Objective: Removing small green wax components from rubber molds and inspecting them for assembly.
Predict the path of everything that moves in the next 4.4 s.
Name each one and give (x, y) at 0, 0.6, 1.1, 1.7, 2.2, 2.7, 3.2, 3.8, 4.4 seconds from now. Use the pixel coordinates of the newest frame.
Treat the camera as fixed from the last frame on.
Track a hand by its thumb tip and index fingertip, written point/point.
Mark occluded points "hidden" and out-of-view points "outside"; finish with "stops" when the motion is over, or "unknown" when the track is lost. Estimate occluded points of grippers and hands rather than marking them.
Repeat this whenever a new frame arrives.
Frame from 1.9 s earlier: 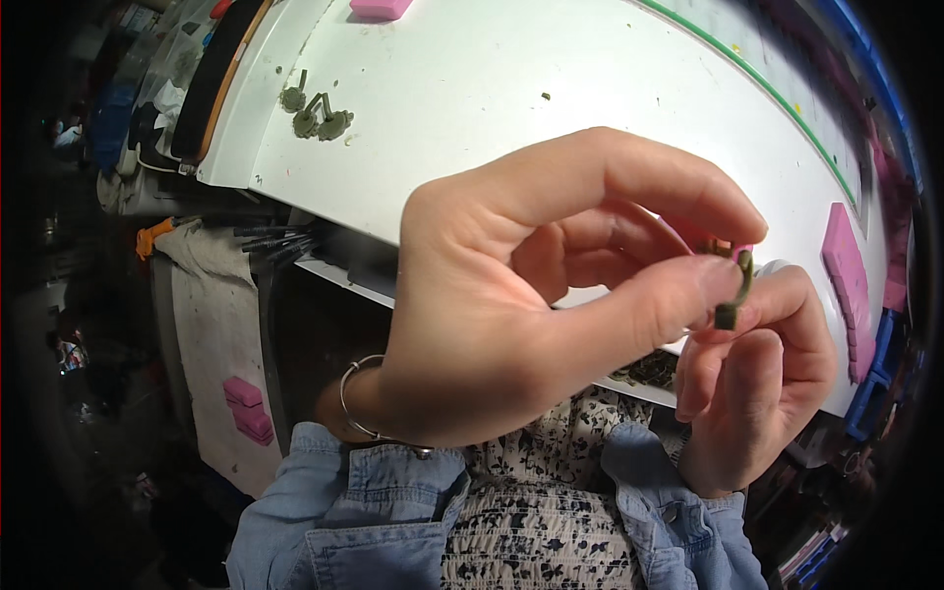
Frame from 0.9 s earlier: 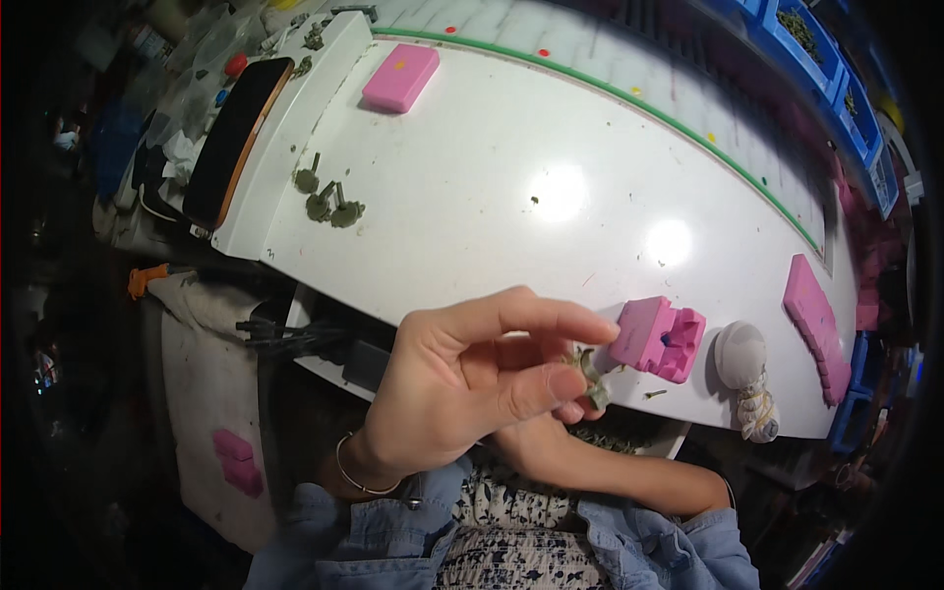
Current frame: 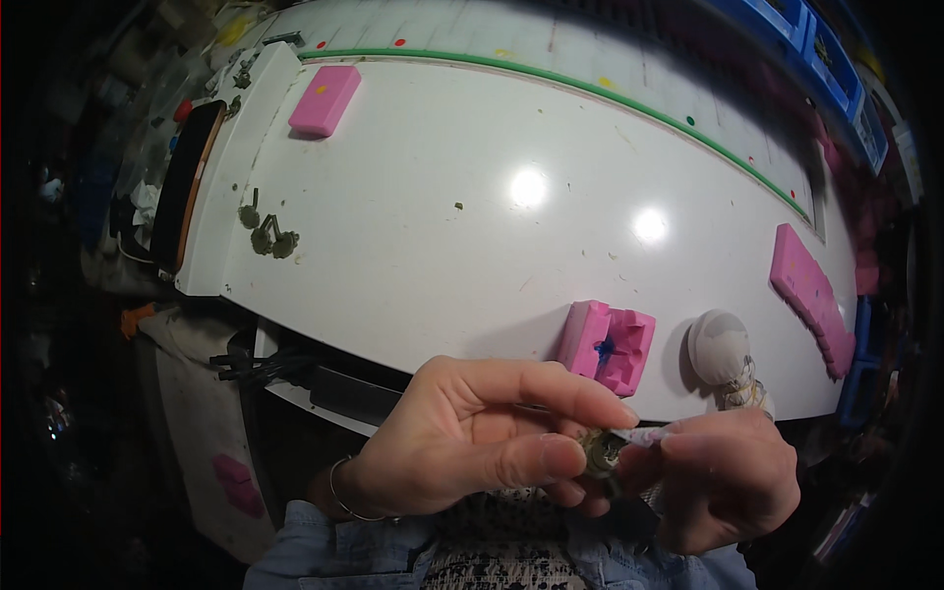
small green wax ring model: (602, 454) (608, 445) (612, 445) (636, 443) (619, 425) (619, 435) (620, 432) stops
small metal blade: (643, 437) (629, 437) (631, 450) (666, 450) (643, 423) (635, 430) (641, 429) (649, 428) (647, 422)
left hand: (585, 446)/(608, 414) (599, 432)/(617, 407) (602, 438)/(619, 404) (632, 440)/(642, 405) (595, 422)/(612, 387) (586, 419)/(610, 393) (583, 421)/(614, 389) (593, 425)/(621, 394) (596, 436)/(618, 392)
right hand: (666, 462)/(681, 436) (640, 469)/(661, 435) (634, 466)/(646, 443) (649, 460)/(685, 455) (644, 432)/(669, 425) (640, 446)/(647, 443) (623, 459)/(629, 457) (670, 437)/(673, 437) (662, 436)/(672, 418)

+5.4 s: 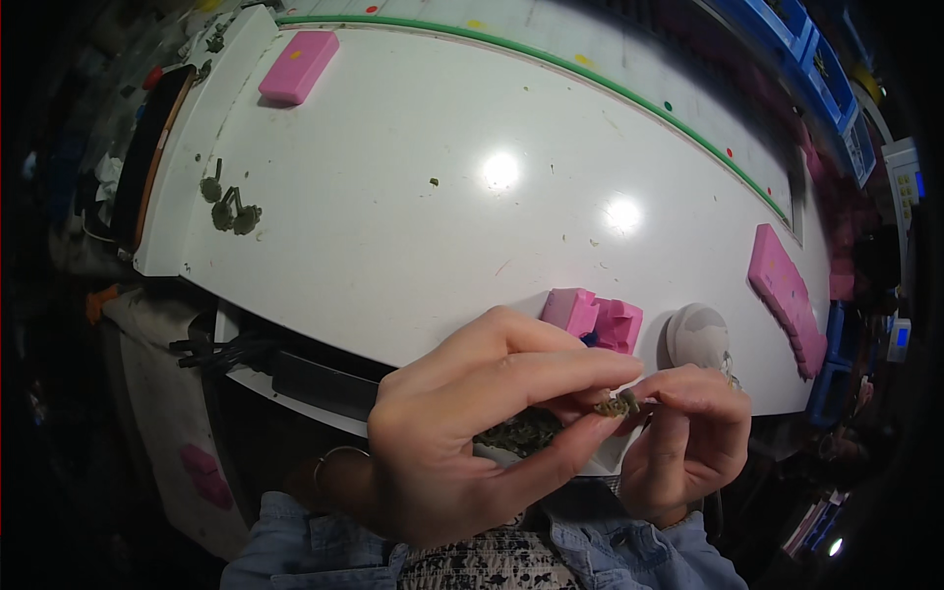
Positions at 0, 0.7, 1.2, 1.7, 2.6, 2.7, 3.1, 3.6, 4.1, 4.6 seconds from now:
small green wax ring model: (618, 404) (647, 435) (661, 417) (663, 424) (653, 418) (655, 420) (660, 419) (660, 417) (652, 418) (652, 417)
left hand: (588, 421)/(609, 368) (614, 429)/(648, 407) (610, 424)/(637, 383) (621, 442)/(623, 388) (622, 443)/(626, 390) (624, 444)/(627, 391) (619, 433)/(622, 388) (625, 438)/(627, 384) (624, 445)/(647, 388) (619, 439)/(647, 390)
right hand: (659, 406)/(678, 392) (673, 380)/(672, 348) (700, 387)/(695, 361) (707, 412)/(717, 387) (695, 397)/(701, 372) (695, 401)/(704, 376) (690, 412)/(717, 389) (699, 412)/(711, 394) (672, 409)/(711, 396) (686, 417)/(718, 402)

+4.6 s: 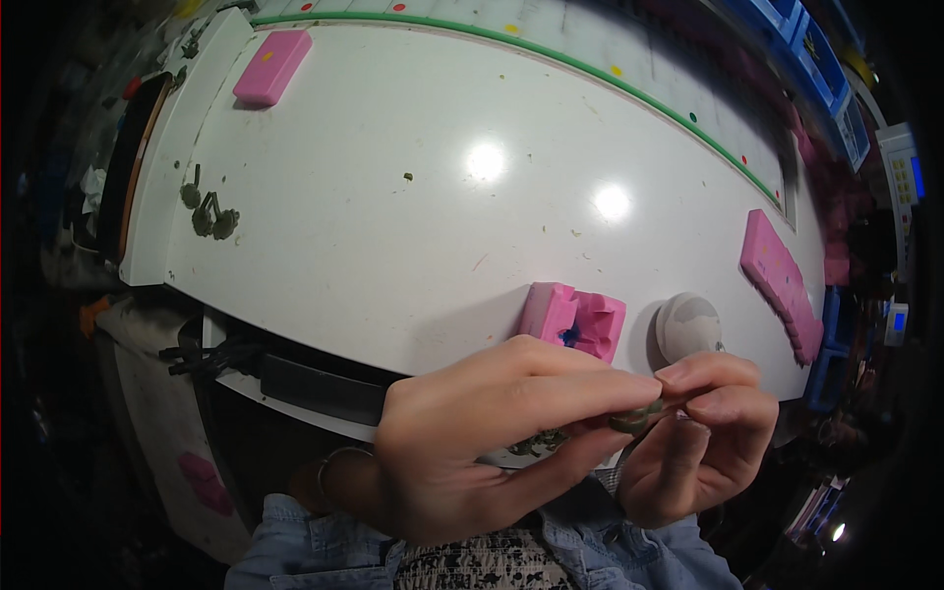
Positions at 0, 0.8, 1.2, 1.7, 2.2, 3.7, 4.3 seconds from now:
small green wax ring model: (636, 417) (630, 409) (630, 400) (607, 407) (601, 410) (604, 400) (624, 400)
small metal blade: hidden hidden (662, 421) (630, 407) (623, 400) hidden hidden
left hand: (602, 440)/(629, 389) (616, 449)/(611, 370) (620, 436)/(614, 367) (588, 436)/(590, 378) (579, 436)/(582, 377) (558, 421)/(589, 421) (607, 443)/(599, 370)
right hand: (672, 417)/(706, 401) (626, 422)/(667, 408) (645, 430)/(686, 406) (649, 417)/(659, 407) (642, 409)/(658, 397) (670, 425)/(676, 418) (657, 449)/(662, 435)

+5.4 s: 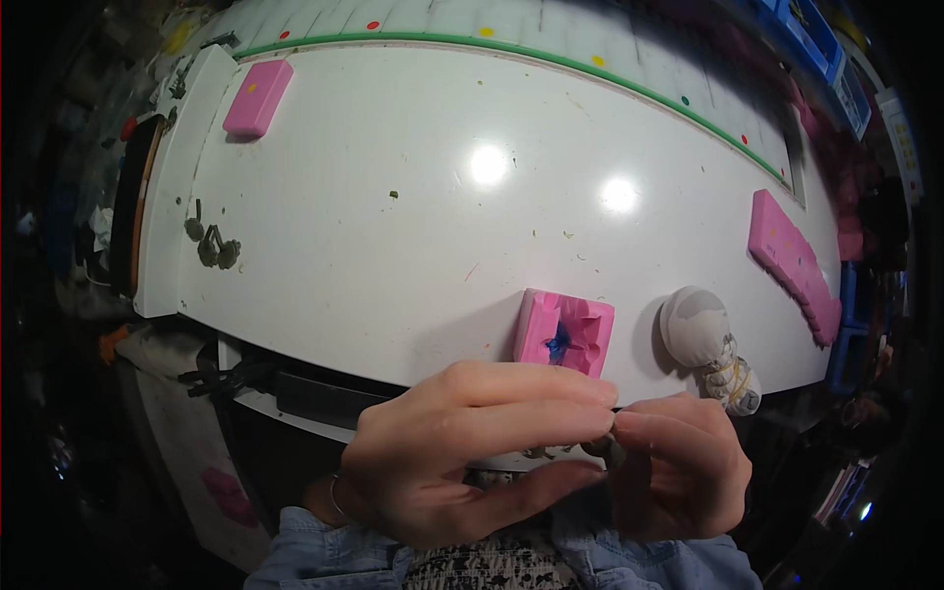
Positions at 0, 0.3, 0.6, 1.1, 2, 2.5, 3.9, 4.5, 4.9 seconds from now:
small green wax ring model: (603, 447) (599, 435) (601, 443) (592, 432) (591, 451) (598, 442) (597, 426) (602, 425) (603, 420)
left hand: (584, 459)/(577, 411) (593, 453)/(568, 410) (589, 448)/(563, 416) (560, 444)/(583, 381) (587, 467)/(600, 400) (578, 443)/(597, 395) (552, 420)/(568, 379) (566, 424)/(576, 379) (568, 418)/(574, 377)
right hand: (622, 416)/(635, 412) (622, 419)/(637, 417) (617, 428)/(638, 424) (611, 426)/(627, 426) (612, 445)/(636, 441) (619, 434)/(639, 427) (613, 420)/(628, 419) (626, 409)/(639, 409) (625, 408)/(645, 399)

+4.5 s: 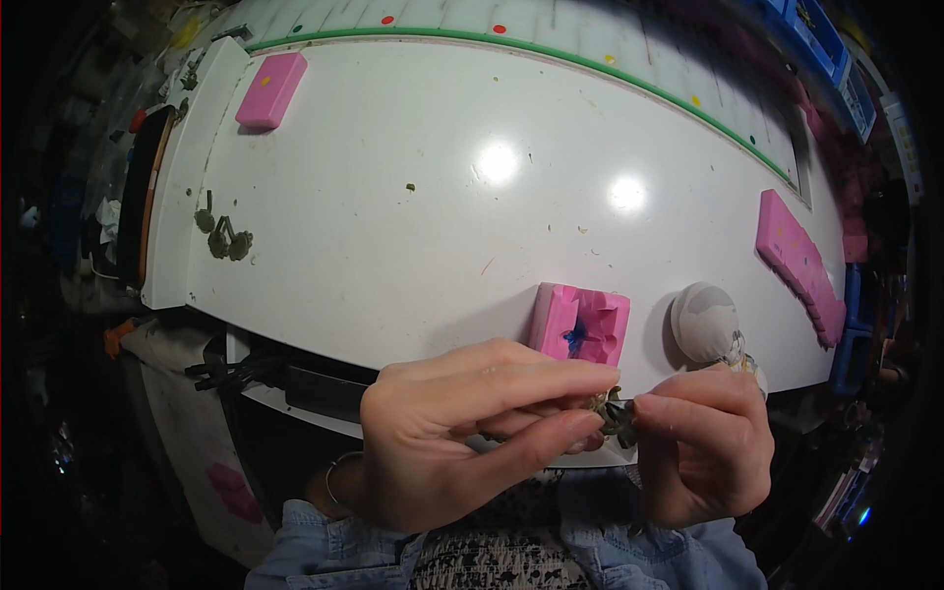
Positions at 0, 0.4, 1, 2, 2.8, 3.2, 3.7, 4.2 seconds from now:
small green wax ring model: (615, 417) (616, 413) (620, 411) (619, 420) (622, 426) (628, 423) (634, 415) (640, 414)
small metal blade: (625, 406) (628, 399) (636, 393) (641, 408) (641, 410) (641, 411) (653, 411) (654, 409)
left hand: (580, 417)/(589, 372) (582, 411)/(587, 370) (583, 413)/(587, 370) (585, 428)/(594, 379) (593, 426)/(602, 383) (593, 427)/(610, 386) (587, 421)/(607, 377) (610, 415)/(620, 383)
right hand: (638, 402)/(652, 401) (637, 402)/(658, 392) (648, 397)/(667, 385) (653, 412)/(672, 406) (652, 421)/(655, 416) (664, 411)/(682, 389) (669, 411)/(688, 405) (669, 403)/(691, 403)

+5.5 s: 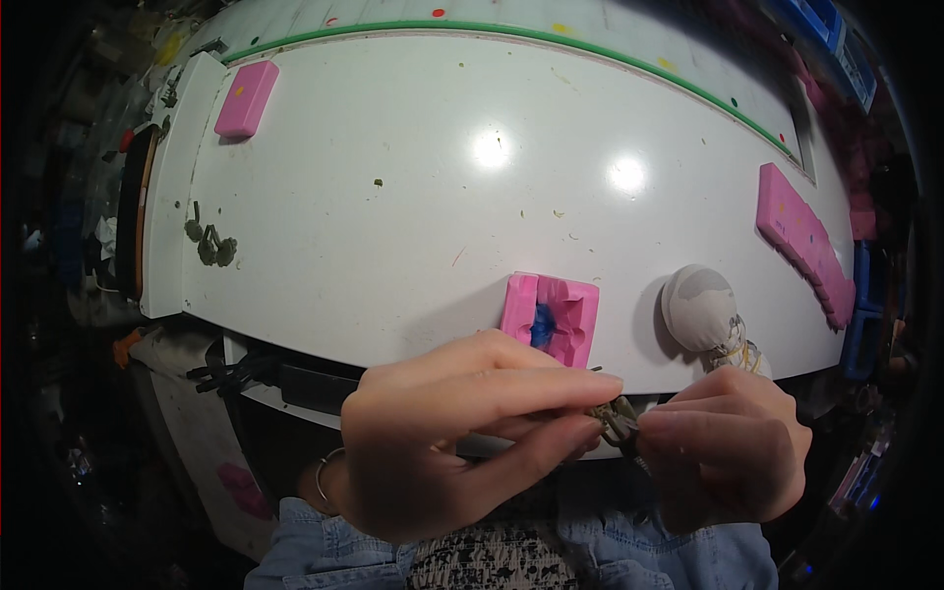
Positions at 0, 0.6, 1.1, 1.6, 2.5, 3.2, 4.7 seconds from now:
small green wax ring model: (615, 422) (620, 423) (617, 417) (620, 412) (618, 421) (618, 413) (607, 439)
small metal blade: (628, 422) (635, 429) (639, 425) (640, 411) (640, 417) (647, 414) (626, 426)
right hand: (636, 419)/(673, 418) (661, 436)/(658, 443) (644, 429)/(657, 426) (644, 414)/(666, 410) (665, 417)/(684, 398) (670, 414)/(692, 397) (640, 434)/(656, 422)

